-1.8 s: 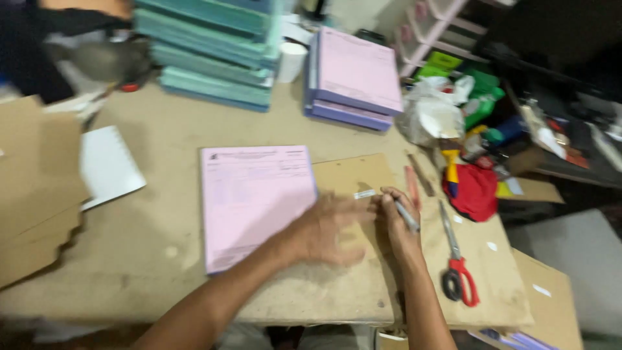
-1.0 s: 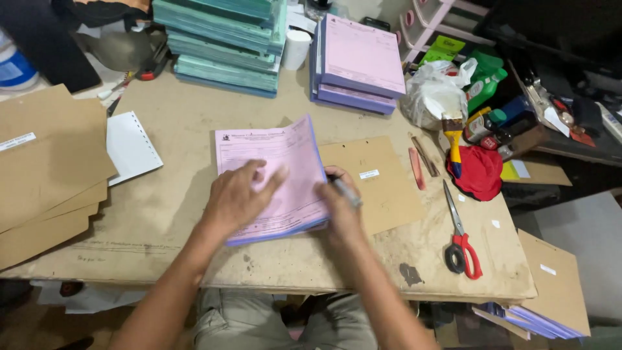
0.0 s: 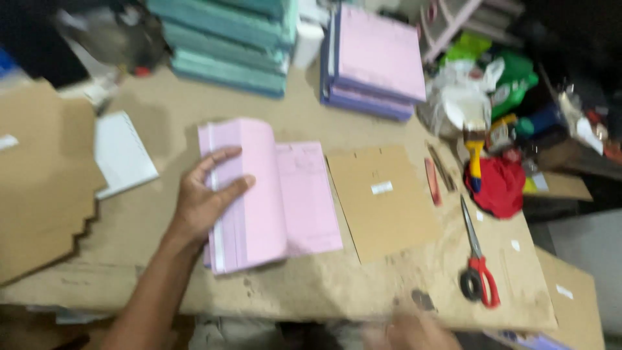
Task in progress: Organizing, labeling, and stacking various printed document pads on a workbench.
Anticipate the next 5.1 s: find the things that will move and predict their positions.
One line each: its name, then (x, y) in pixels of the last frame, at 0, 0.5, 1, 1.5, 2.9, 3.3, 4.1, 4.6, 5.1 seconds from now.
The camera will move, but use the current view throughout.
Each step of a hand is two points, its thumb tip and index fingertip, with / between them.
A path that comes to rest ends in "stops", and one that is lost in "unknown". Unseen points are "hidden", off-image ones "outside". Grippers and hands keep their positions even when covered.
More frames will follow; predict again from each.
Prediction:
pen with black grip: (316, 265) (298, 248) (361, 232) (312, 231) (443, 198) (430, 188) (428, 189) (429, 189) (434, 187)
left hand: (250, 180)/(238, 154) (238, 176)/(229, 151) (245, 178)/(244, 171) (262, 183)/(248, 171) (254, 187)/(245, 166) stops
right hand: (406, 292)/(392, 317) (296, 248)/(305, 229) (327, 232)/(337, 245) (265, 246)/(290, 253) (413, 188)/(410, 191) (404, 184)/(401, 188) (402, 184)/(398, 189) (404, 187)/(399, 191) (406, 183)/(404, 187)

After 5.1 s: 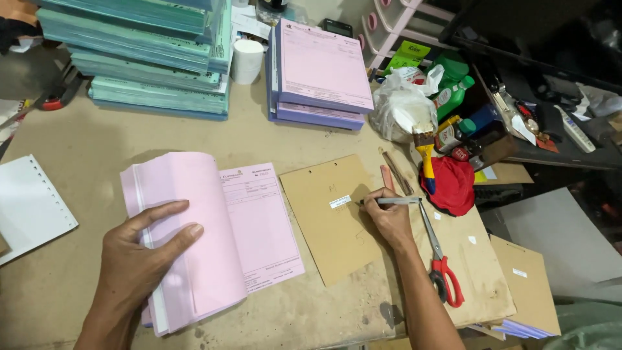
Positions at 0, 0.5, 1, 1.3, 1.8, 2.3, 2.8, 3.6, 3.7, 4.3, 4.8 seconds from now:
pen with black grip: (394, 200) (390, 201) (397, 199) (397, 196) (396, 198) (396, 197) (397, 197) (397, 198) (397, 198) (398, 198) (421, 186)
right hand: (366, 199)/(364, 203) (366, 203)/(364, 205) (370, 196)/(369, 203) (370, 190)/(366, 190) (369, 199)/(367, 202) (370, 200)/(366, 202) (371, 199)/(367, 201) (371, 198)/(369, 201) (372, 200)/(371, 201) (371, 199)/(368, 202) (411, 193)/(412, 222)

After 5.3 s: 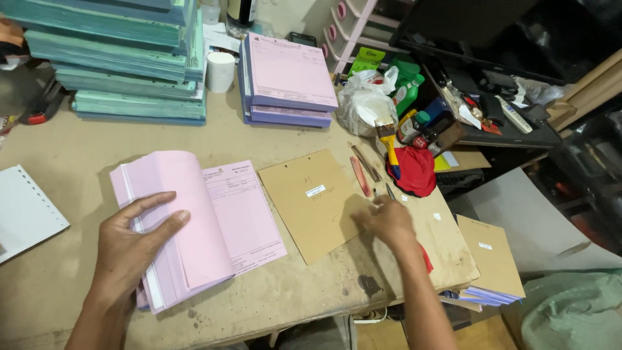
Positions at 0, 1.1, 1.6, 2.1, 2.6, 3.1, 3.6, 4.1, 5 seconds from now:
pen with black grip: (375, 195) hidden (385, 219) stops
brown cover sheet with white label: (313, 203) (395, 227) (173, 244) outside outside stops
pad of pink printed forms: (177, 227) (203, 234) (253, 246) (253, 246) (210, 230) (213, 231) (220, 228) (71, 230) outside
pad of pink printed forms: hidden hidden hidden hidden (231, 284) (236, 283) (244, 281) (118, 296) (3, 310)
left hand: (187, 214)/(176, 198) (274, 207)/(187, 145) (104, 327)/(79, 290) outside (172, 268)/(130, 244) (177, 235)/(165, 232) (202, 243)/(176, 222) (40, 250)/(12, 212) (6, 325)/outside
right hand: (352, 214)/(372, 204) (429, 263)/(429, 267) (237, 288)/(240, 294) (285, 245)/(287, 224) (288, 228)/(288, 215) (286, 229)/(288, 213) (291, 224)/(291, 210) (296, 231)/(294, 217) (299, 233)/(297, 220)

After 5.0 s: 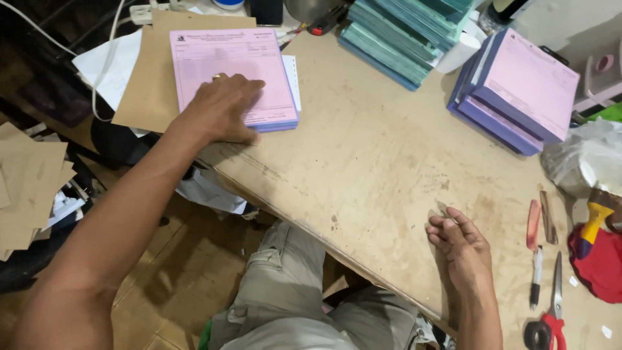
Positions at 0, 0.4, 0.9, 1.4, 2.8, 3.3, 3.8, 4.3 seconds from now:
pad of pink printed forms: (233, 78) (234, 70) (239, 74) (237, 74) outside (383, 223) (427, 226) (480, 236)
pad of pink printed forms: (270, 126) (238, 88) stops
left hand: (253, 139)/(252, 105) (252, 120)/(256, 80) (248, 123)/(246, 107) (257, 134)/(253, 97) outside (449, 225)/(445, 208) (377, 195)/(379, 179) (422, 213)/(421, 158)
right hand: (446, 221)/(447, 211) (445, 225)/(446, 212) (447, 224)/(446, 213) (447, 224)/(445, 213) (440, 224)/(437, 213) (452, 241)/(415, 227) (456, 260)/(450, 242) (493, 267)/(506, 239)

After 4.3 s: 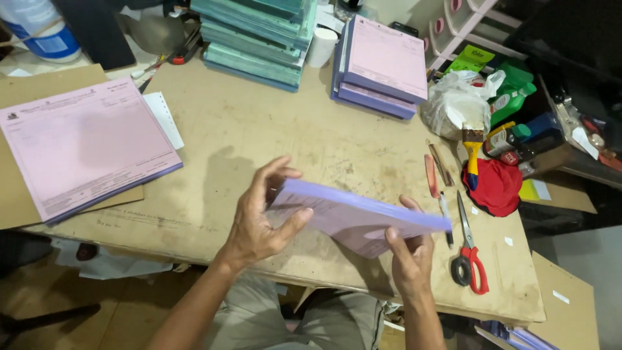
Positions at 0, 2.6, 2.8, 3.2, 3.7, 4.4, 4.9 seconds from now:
pad of pink printed forms: (360, 216) (320, 252) (338, 182) (359, 193) (353, 212) (321, 261) (342, 219)
right hand: (392, 233)/(400, 202) (395, 276)/(385, 256) unknown

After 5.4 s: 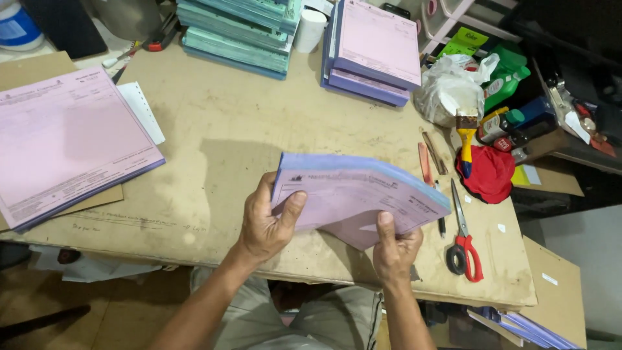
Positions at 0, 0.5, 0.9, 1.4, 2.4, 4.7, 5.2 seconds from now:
pad of pink printed forms: (358, 199) (362, 207) (357, 213) (347, 215) (358, 208) hidden (302, 199)
left hand: (302, 196)/(298, 179) (305, 208)/(300, 185) (303, 220)/(297, 193) (281, 201)/(267, 159) (294, 213)/(282, 194) unknown
right hand: (385, 208)/(382, 204) (392, 221)/(392, 207) (396, 227)/(414, 171) (395, 216)/(386, 200) (397, 230)/(395, 225) unknown

